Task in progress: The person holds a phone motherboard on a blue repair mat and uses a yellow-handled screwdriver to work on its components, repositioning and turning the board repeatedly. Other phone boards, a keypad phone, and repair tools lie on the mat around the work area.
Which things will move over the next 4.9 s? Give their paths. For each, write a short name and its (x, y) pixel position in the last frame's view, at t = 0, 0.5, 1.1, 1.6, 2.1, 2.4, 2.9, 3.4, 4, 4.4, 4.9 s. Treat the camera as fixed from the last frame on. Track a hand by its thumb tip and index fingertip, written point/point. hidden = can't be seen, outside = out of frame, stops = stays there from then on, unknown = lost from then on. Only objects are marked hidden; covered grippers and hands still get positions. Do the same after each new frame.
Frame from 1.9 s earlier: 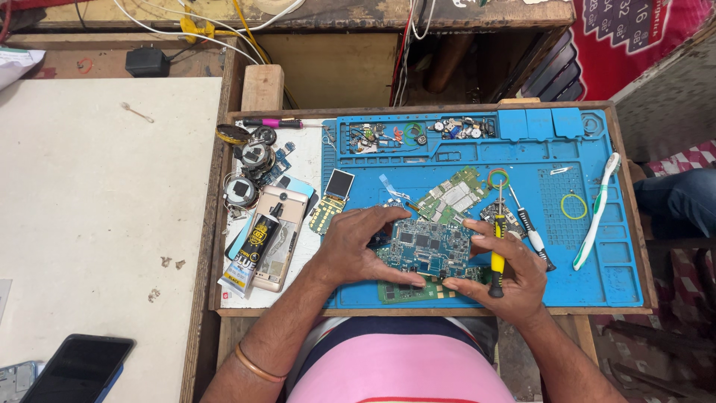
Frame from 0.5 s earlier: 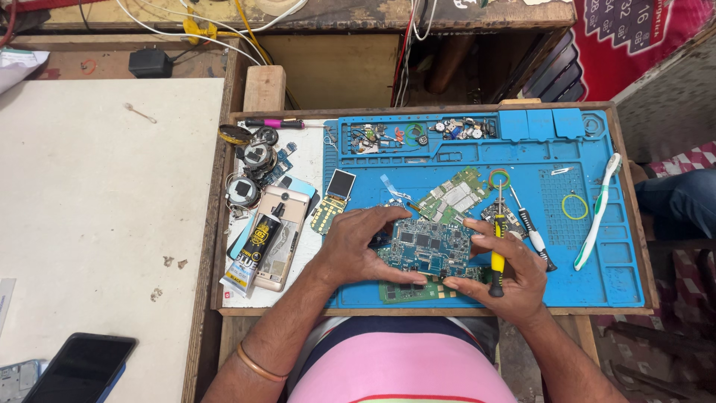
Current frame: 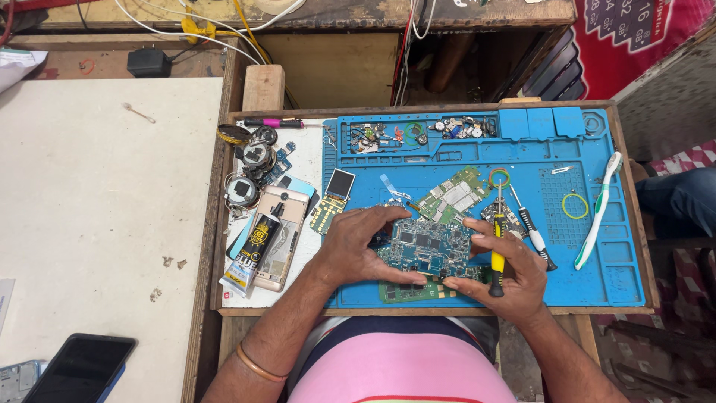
yellow-handled screwdriver: (498, 245) (497, 245) (503, 246) (490, 276) (472, 274) (472, 270) (468, 273) (458, 281) stops
left hand: (421, 286)/(408, 214) (420, 288)/(407, 214) (419, 272)/(399, 210) (422, 271)/(401, 213) (422, 279)/(401, 219) (421, 275)/(401, 217) (422, 278)/(400, 219) (422, 285)/(402, 222) (422, 280)/(399, 219) (422, 284)/(403, 223) (421, 288)/(402, 225)
right hand: (450, 283)/(475, 236) (450, 282)/(476, 237) (461, 263)/(487, 232) (477, 276)/(477, 252) (458, 274)/(459, 254) (459, 269)/(459, 253) (456, 273)/(454, 261) (446, 283)/(440, 270) (443, 287)/(440, 273) (445, 284)/(449, 268) (446, 284)/(450, 270)

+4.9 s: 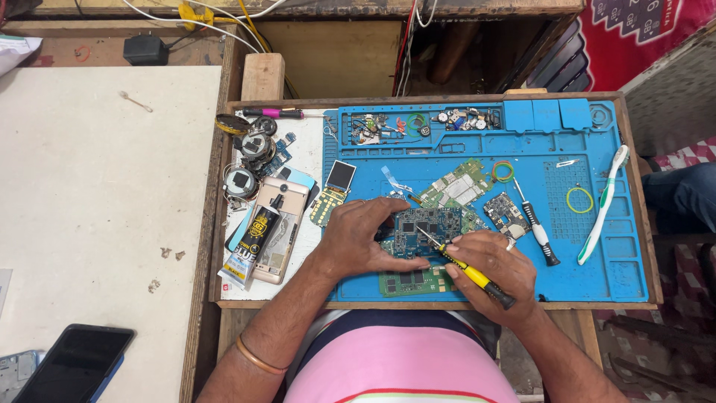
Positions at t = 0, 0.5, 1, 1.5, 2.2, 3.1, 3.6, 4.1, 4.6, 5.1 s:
yellow-handled screwdriver: (463, 266) (466, 266) (472, 269) (475, 268) (475, 268) (478, 266) (468, 268) (466, 274) stops
right hand: (448, 266)/(453, 251) (450, 265)/(454, 252) (456, 265)/(457, 254) (460, 263)/(460, 253) (461, 262)/(462, 253) (464, 260)/(465, 250) (454, 265)/(453, 255) (453, 270)/(451, 260) (453, 272)/(452, 264) (454, 272)/(453, 266)

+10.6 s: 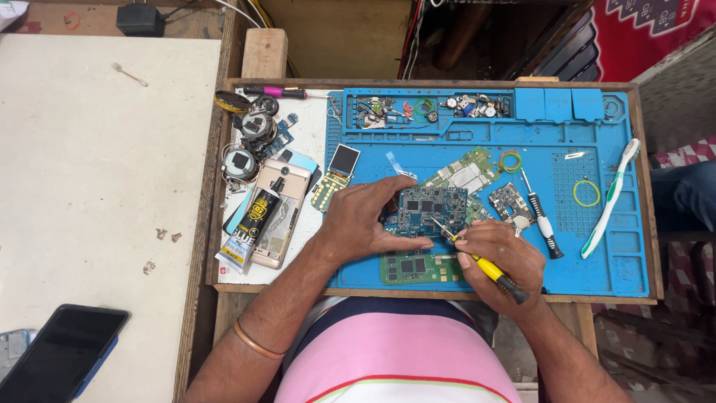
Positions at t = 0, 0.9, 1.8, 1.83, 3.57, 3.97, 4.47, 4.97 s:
blue circuit board: (432, 212) (431, 215) (435, 215) (435, 215) (436, 216) (436, 209) (421, 217) (421, 222)
yellow-handled screwdriver: (477, 257) (483, 247) (503, 223) (503, 223) hidden (515, 214) (487, 215) (485, 217)
left hand: (428, 248)/(410, 181) (430, 253)/(415, 185) (425, 262)/(411, 180) (425, 263)/(411, 181) (430, 259)/(412, 184) (429, 252)/(410, 175) (411, 257)/(399, 178) (407, 267)/(399, 185)
right hand: (461, 252)/(463, 244) (462, 248)/(458, 234) (458, 250)/(489, 200) (458, 251)/(489, 200) outside (467, 229)/(486, 212) (443, 258)/(465, 217) (439, 261)/(463, 215)

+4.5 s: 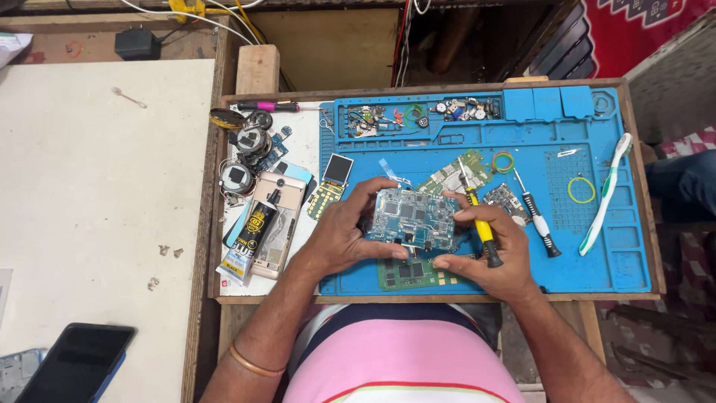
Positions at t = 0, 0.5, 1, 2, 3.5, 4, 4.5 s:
left hand: (406, 260)/(392, 184) (403, 270)/(393, 191) (398, 271)/(396, 195) (393, 263)/(395, 191) (393, 261)/(395, 189) (393, 260)/(395, 187) (384, 230)/(380, 169)

